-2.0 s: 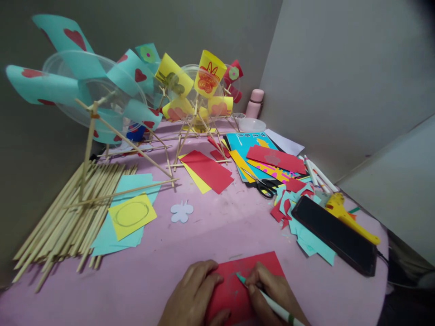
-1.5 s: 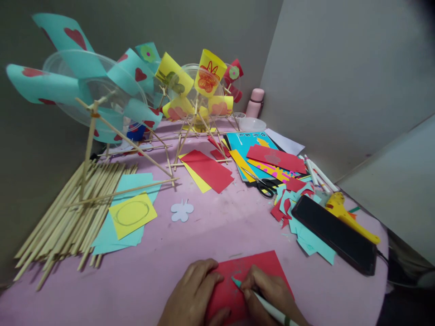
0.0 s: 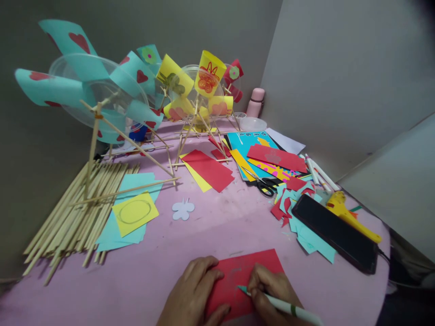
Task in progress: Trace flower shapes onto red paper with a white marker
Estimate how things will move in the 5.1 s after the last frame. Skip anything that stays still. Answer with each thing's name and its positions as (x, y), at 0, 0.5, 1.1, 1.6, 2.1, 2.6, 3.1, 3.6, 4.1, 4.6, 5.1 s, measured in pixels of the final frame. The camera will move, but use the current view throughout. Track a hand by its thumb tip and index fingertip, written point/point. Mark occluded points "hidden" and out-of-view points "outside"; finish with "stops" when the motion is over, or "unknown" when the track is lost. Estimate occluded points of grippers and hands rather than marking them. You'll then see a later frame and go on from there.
white marker with teal tip: (280, 304) (290, 301) (281, 300) (274, 301) (272, 303) (273, 305) (279, 301) (281, 299) (283, 299) (294, 293) (285, 298)
right hand: (252, 294)/(256, 301) (257, 289)/(262, 298) (254, 281)/(256, 290) (250, 284)/(253, 292) (248, 287)/(251, 296) (247, 290)/(252, 299) (250, 291)/(254, 298) (255, 289)/(257, 296) (257, 289)/(258, 297) (259, 282)/(264, 292) (253, 282)/(259, 291)

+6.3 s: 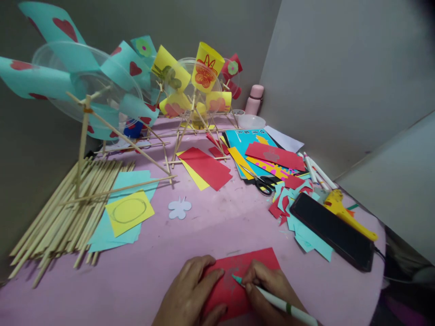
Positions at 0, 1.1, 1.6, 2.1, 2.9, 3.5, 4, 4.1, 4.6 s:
white marker with teal tip: (275, 301) (280, 297) (282, 298) (284, 309) (277, 305) (279, 303) (284, 304) (284, 303) (288, 302)
right hand: (247, 285)/(249, 295) (254, 287)/(255, 294) (256, 289)/(259, 295) (258, 288)/(264, 295) (253, 283)/(256, 292) (256, 282)/(259, 290) (259, 279)/(263, 290) (259, 279)/(265, 290) (262, 280)/(268, 289)

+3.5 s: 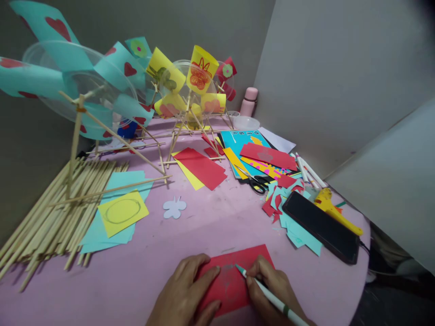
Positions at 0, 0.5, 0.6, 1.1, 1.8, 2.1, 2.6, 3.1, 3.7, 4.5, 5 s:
white marker with teal tip: (271, 297) (275, 298) (276, 297) (280, 296) (283, 295) (283, 295) (286, 297) (288, 299) (290, 305) (286, 308) (285, 307)
left hand: (216, 297)/(220, 272) (217, 298)/(220, 271) (216, 297)/(220, 271) (216, 297)/(220, 271) (217, 297)/(221, 270) (229, 287)/(237, 260) stops
right hand: (249, 278)/(252, 286) (252, 276)/(256, 285) (252, 275)/(258, 286) (255, 276)/(261, 285) (258, 277)/(255, 281) (256, 278)/(255, 281) (259, 281)/(259, 285) (262, 284)/(262, 288) (262, 289)/(262, 295) (258, 290)/(259, 298) (258, 290)/(259, 298)

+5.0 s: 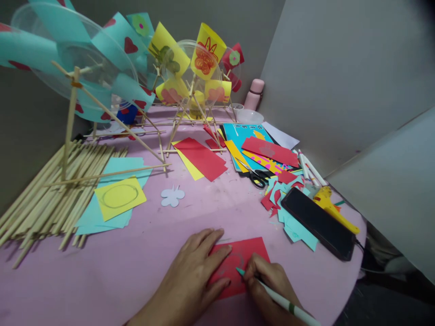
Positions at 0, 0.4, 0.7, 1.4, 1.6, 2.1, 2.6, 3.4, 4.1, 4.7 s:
white marker with teal tip: (277, 297) (276, 298) (280, 299) (267, 294) (267, 293) (266, 293) (269, 292) (276, 291) (278, 291) (279, 295)
right hand: (251, 280)/(251, 287) (250, 280)/(249, 287) (250, 278)/(251, 287) (243, 270)/(240, 280) (243, 270)/(240, 280) (245, 270)/(240, 279) (246, 267)/(242, 276) (251, 267)/(249, 276) (252, 269)/(254, 279) (253, 275)/(254, 284)

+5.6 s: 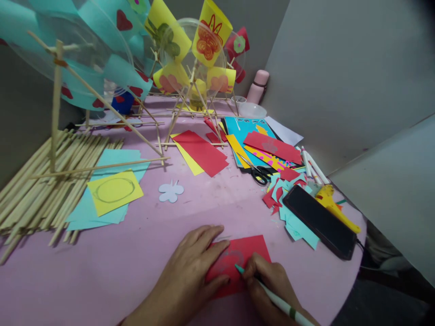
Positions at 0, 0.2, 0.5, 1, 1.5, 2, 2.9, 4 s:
white marker with teal tip: (277, 300) (278, 301) (277, 291) (271, 298) (265, 298) (265, 297) (272, 297) (277, 299)
right hand: (250, 277)/(251, 289) (248, 277)/(251, 288) (248, 266)/(248, 272) (243, 269)/(246, 279) (243, 276)/(246, 285) (243, 273)/(245, 283) (247, 271)/(252, 282) (249, 272)/(256, 281)

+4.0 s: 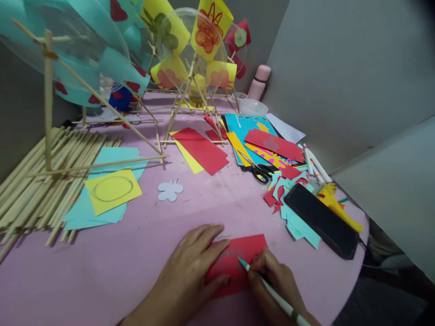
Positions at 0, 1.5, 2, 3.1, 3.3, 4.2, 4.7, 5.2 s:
white marker with teal tip: (278, 299) (266, 298) (264, 298) (264, 300) (265, 299) (274, 298) (276, 298) (268, 300)
right hand: (250, 271)/(256, 281) (243, 274)/(245, 281) (242, 274)/(243, 281) (240, 277)/(243, 286) (240, 277)/(245, 285) (245, 280)/(251, 284) (247, 280)/(254, 286) (240, 281)/(245, 286)

